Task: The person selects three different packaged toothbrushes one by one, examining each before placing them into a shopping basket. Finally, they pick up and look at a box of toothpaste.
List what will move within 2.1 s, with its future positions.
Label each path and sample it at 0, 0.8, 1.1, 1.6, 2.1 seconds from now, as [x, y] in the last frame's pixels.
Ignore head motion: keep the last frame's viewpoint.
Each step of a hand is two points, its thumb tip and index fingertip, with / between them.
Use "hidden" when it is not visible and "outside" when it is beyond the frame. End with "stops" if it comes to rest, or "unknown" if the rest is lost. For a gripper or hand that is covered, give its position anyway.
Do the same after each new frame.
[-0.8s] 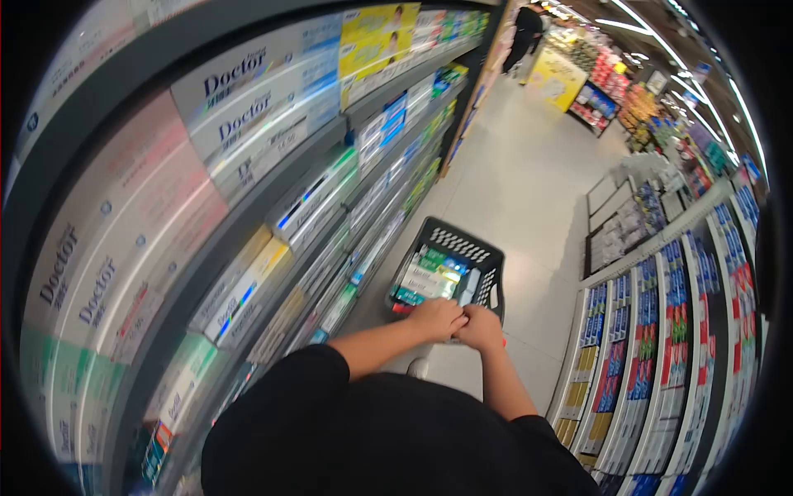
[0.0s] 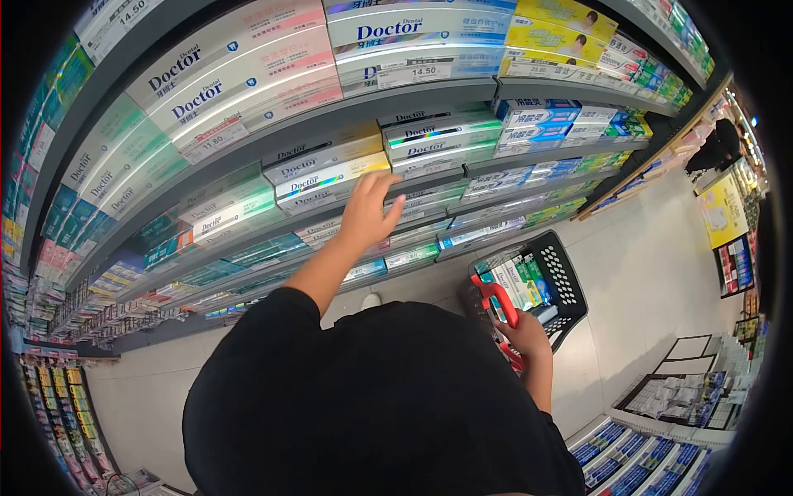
black shopping basket with red handle: [527, 291] [530, 278] [527, 273] [523, 253] [523, 253]
white and green Doctor toothpaste box: [441, 128] [452, 139] [462, 183] [470, 259] [465, 276]
left hand: [401, 200]/[397, 174] [421, 168]/[421, 148] [419, 202]/[405, 182] [424, 226]/[424, 205] [414, 228]/[435, 198]
right hand: [497, 323]/[511, 316] [498, 318]/[505, 322] [498, 316]/[532, 290] [529, 296]/[547, 267] [542, 312]/[551, 285]

